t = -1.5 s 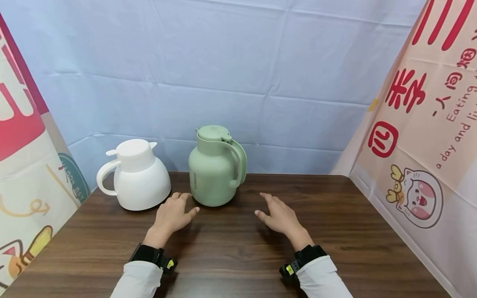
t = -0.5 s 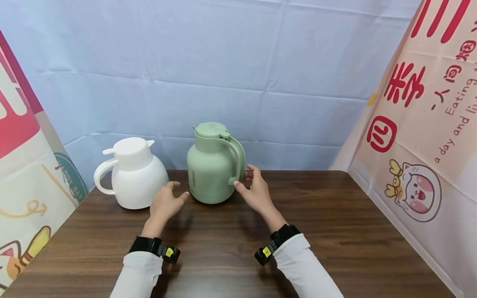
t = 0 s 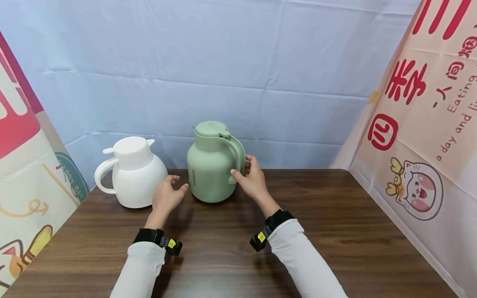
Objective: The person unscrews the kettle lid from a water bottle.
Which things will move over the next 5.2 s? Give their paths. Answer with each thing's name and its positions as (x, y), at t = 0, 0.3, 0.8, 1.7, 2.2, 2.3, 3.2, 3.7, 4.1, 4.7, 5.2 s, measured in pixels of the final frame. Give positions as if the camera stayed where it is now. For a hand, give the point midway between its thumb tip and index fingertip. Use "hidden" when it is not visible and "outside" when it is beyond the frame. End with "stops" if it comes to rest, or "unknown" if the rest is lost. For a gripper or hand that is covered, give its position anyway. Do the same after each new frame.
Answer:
green thermos kettle: (212, 166) (213, 165) (212, 165) (213, 165) (216, 169) (217, 170) (225, 176) (228, 179) (231, 182) (238, 187) (245, 192)
green and white kettle lid: (212, 128) (212, 128) (212, 128) (211, 128) (216, 131) (217, 132) (225, 137) (229, 140) (232, 142) (240, 147) (248, 152)
left hand: (189, 181) (189, 179) (192, 180) (193, 181) (193, 183) (194, 183) (199, 191) (205, 196) (208, 197) (212, 199) (217, 202)
right hand: (245, 162) (240, 165) (241, 163) (242, 163) (249, 168) (251, 169) (260, 176) (266, 178) (271, 179) (278, 185) (287, 189)

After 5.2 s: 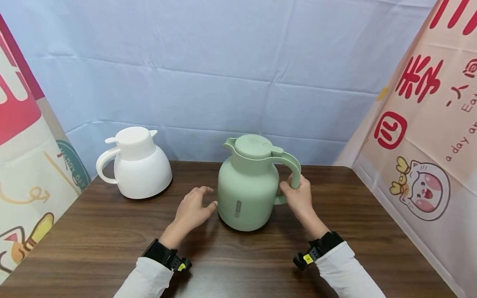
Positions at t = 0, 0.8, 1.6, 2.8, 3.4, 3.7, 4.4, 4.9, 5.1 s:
green and white kettle lid: (253, 147) (259, 150) stops

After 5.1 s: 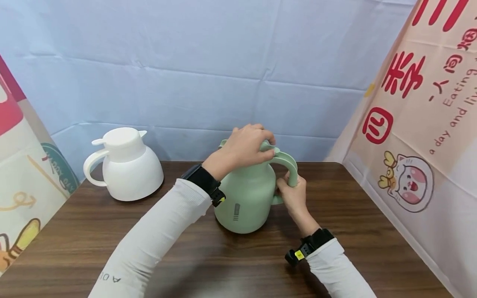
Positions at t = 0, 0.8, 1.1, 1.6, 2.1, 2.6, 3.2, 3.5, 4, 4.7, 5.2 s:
left hand: (279, 148) (282, 151) (282, 153) (281, 151) (279, 149) (279, 140) (273, 141) (272, 140) (268, 140) (265, 135) (247, 131)

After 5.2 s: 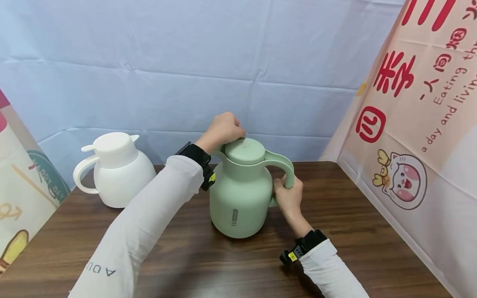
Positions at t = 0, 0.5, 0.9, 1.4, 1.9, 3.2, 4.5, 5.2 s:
left hand: (242, 134) (245, 135) (240, 137) (234, 142) (228, 146) (239, 163) (274, 161) (274, 153)

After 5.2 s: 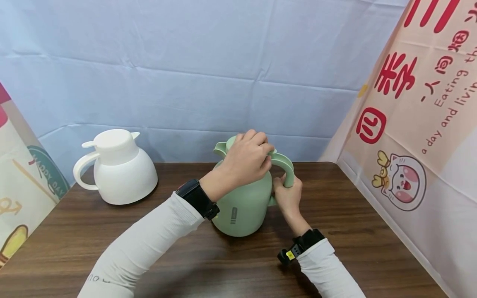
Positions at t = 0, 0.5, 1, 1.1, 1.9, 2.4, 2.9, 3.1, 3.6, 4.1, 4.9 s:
green and white kettle lid: (244, 147) (245, 148) (246, 150) (245, 149) (246, 149) (246, 149) (247, 145) (248, 143) (247, 140) (240, 137) (212, 134)
left hand: (274, 153) (277, 158) (271, 157) (270, 157) (265, 150) (265, 149) (263, 145) (264, 142) (264, 137) (257, 131) (227, 125)

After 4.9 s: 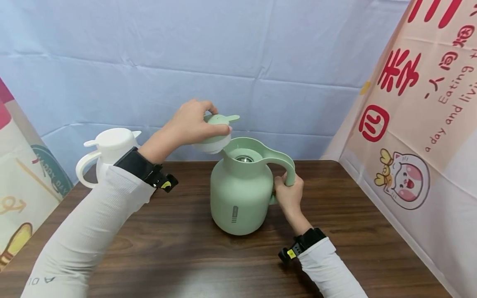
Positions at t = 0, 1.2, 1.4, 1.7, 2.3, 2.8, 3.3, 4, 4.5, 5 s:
green and white kettle lid: (212, 132) (184, 163) (182, 168) (182, 178) (183, 192) (183, 196) (180, 202) (185, 211) (187, 217) (189, 215)
left hand: (228, 124) (199, 155) (198, 161) (198, 171) (200, 186) (200, 192) (199, 199) (197, 203) (196, 206) (191, 207)

